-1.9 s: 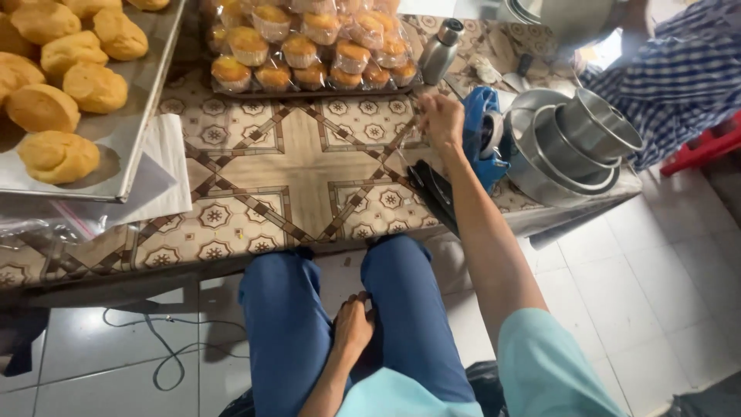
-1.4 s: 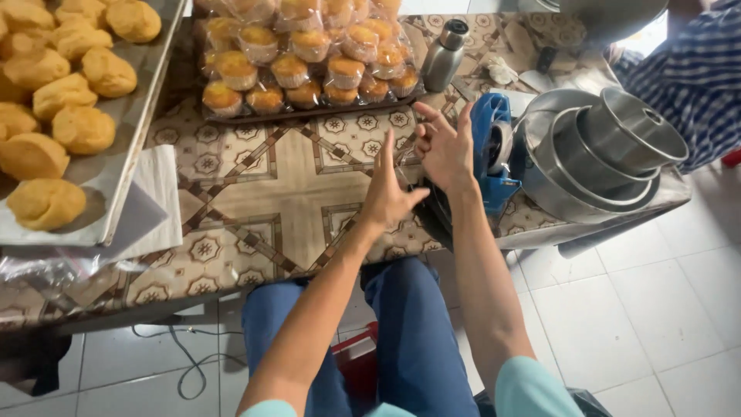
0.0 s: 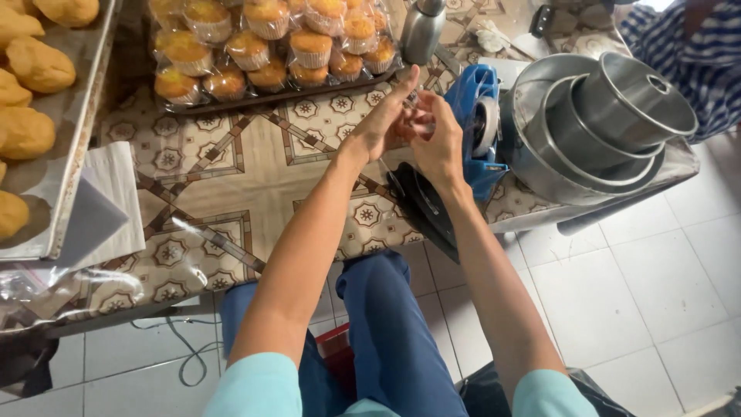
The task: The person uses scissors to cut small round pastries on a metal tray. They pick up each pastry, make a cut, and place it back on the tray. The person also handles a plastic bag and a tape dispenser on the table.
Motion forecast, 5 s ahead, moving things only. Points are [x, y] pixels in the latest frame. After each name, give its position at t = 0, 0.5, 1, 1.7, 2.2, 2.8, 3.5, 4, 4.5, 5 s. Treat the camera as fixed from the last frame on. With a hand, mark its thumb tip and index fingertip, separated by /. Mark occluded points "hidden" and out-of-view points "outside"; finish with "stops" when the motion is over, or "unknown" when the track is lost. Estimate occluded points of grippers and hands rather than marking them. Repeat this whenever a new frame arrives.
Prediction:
crumpled clear plastic wrap: [410, 107] [412, 104] [411, 103] [419, 107] [430, 112] [428, 115] [428, 115] [421, 117] [419, 111] [414, 123]
left hand: [414, 73]/[420, 79] [344, 164]/[321, 125] [302, 209]/[292, 192] [300, 209]/[293, 197] [297, 213]/[295, 201] [300, 211]/[297, 202] [297, 211]/[296, 202] [404, 163]/[406, 129] [434, 148]/[438, 132] [429, 160]/[424, 89]
right hand: [416, 132]/[419, 95] [437, 111]/[432, 120] [421, 118]/[418, 115] [424, 129]/[426, 131] [471, 87]/[457, 78] [514, 130]/[502, 119] [435, 127]/[433, 132] [435, 153]/[432, 134] [455, 127]/[454, 86] [426, 192]/[420, 185]

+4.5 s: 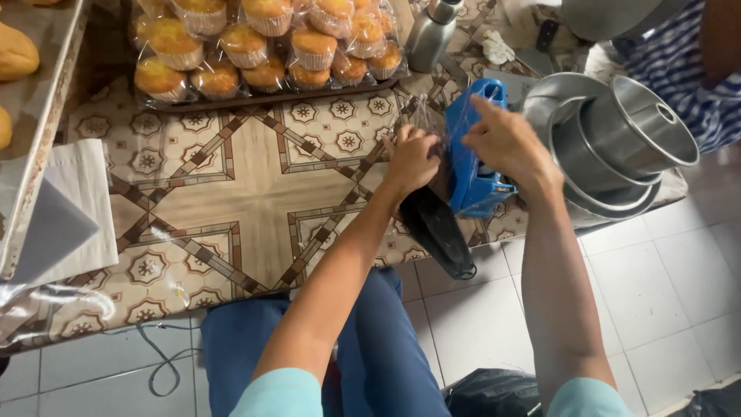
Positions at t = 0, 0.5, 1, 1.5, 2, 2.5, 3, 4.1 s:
crumpled clear plastic wrap: [421, 122] [419, 135] [415, 153] stops
left hand: [436, 161]/[440, 144] [434, 176]/[434, 103] [299, 314]/[276, 283] [260, 394]/[241, 362] [274, 383]/[248, 359] [277, 380]/[249, 356] stops
right hand: [466, 146]/[466, 102] [443, 222]/[434, 212] [318, 345]/[309, 325] [299, 352]/[281, 340] [283, 355]/[263, 343] stops

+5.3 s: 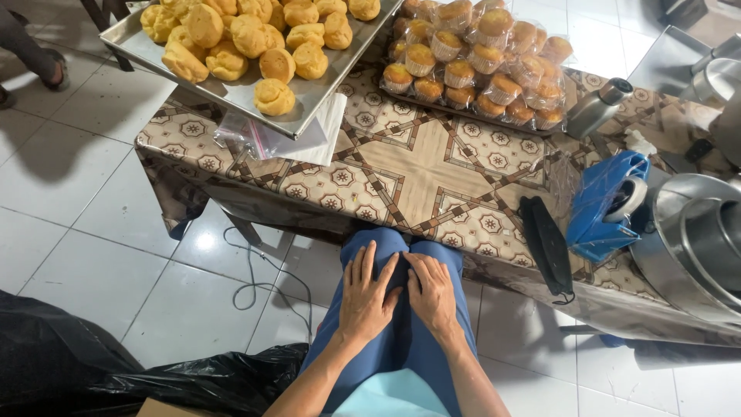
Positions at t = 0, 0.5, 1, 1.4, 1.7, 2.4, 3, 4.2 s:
metal tray of round pastries: [261, 35] [261, 35] [261, 35] [261, 35] [261, 35] [261, 35] [269, 12] [258, 22]
left hand: [399, 286]/[396, 254] [400, 284]/[398, 253] [398, 287]/[397, 254] [399, 287]/[398, 254] [400, 289]/[399, 256] [259, 131]/[264, 127] [287, 113]/[264, 106] [267, 120]/[247, 100]

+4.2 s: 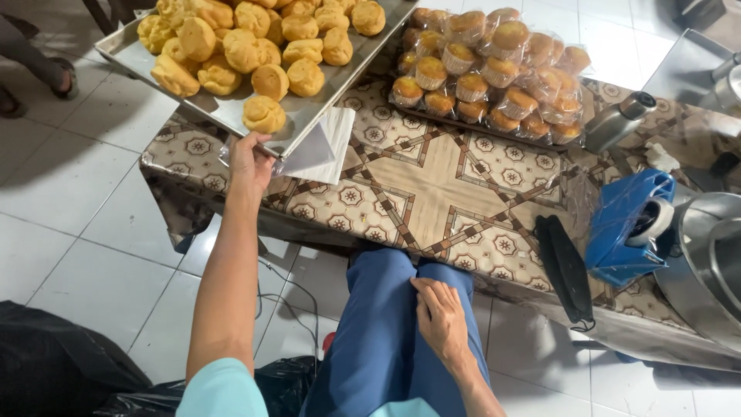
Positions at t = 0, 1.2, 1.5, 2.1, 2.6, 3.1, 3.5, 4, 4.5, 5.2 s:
crumpled clear plastic wrap: [580, 197] [580, 197] [580, 197] [580, 197] [580, 197] [580, 197] [600, 172] stops
metal tray of round pastries: [261, 41] [418, 54] stops
stack of flat clear plastic bags: [303, 155] [310, 156] [311, 150] [312, 142] [313, 139] stops
left hand: [270, 139]/[250, 118] [321, 170]/[296, 145] [326, 160]/[298, 135] [343, 161]/[332, 147] [342, 167]/[333, 159] [342, 165]/[334, 163] [346, 162]/[332, 163] stops
right hand: [425, 295]/[414, 280] [421, 296]/[410, 283] [421, 295]/[410, 283] [420, 292]/[411, 280] [536, 269]/[543, 250] [558, 255]/[562, 254] [557, 185]/[573, 169] [591, 192]/[583, 178] [591, 193]/[625, 182] [577, 192]/[576, 171]

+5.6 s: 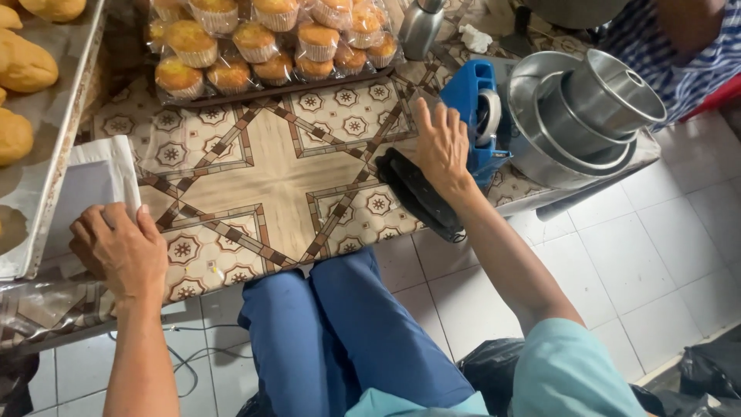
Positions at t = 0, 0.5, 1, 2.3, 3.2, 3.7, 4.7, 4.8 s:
crumpled clear plastic wrap: [421, 102] [421, 102] [421, 102] [425, 130] [433, 140] [430, 131] stops
left hand: [140, 207]/[126, 213] [140, 208]/[126, 215] [142, 207]/[129, 215] [143, 209]/[129, 224] [150, 208]/[138, 209] [150, 209]/[150, 209] stops
right hand: [432, 135]/[421, 101] [413, 136]/[420, 111] [432, 133]/[435, 98] [418, 106]/[418, 92] [424, 80]/[412, 65] [328, 241]/[320, 239] [363, 267]/[357, 254] [382, 247]/[380, 235]

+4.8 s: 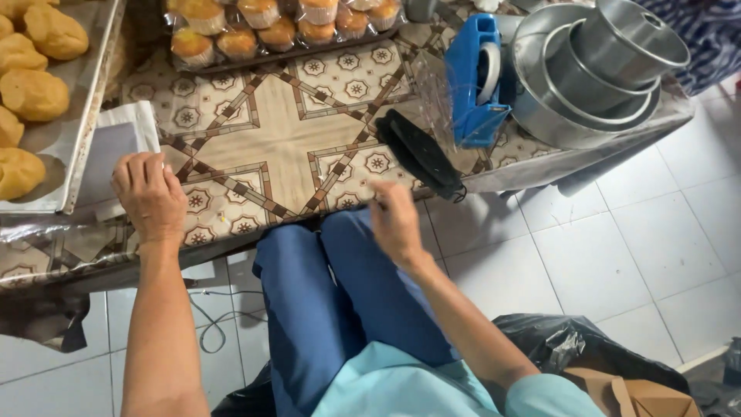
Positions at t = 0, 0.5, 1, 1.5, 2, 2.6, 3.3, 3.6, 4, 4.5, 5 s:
crumpled clear plastic wrap: [432, 93] [432, 93] [432, 93] [429, 74] [429, 74] [425, 84] [418, 97] stops
left hand: [160, 167]/[161, 159] [303, 150]/[310, 145] [481, 136]/[466, 108] [437, 100]/[437, 85] [439, 114]/[441, 85] [422, 68]/[421, 67] [203, 208]/[181, 185] [248, 239]/[233, 221] [227, 222]/[226, 204] [177, 204]/[174, 189] [169, 157]/[162, 140]
right hand: [373, 199]/[369, 186] [496, 148]/[505, 126] [505, 140]/[522, 114] [500, 133]/[514, 112] [483, 138]/[481, 135] [437, 122]/[441, 70] [318, 225]/[297, 214] [305, 245]/[283, 240] [254, 187]/[232, 179] [206, 168]/[182, 161] [147, 41]/[157, 43]

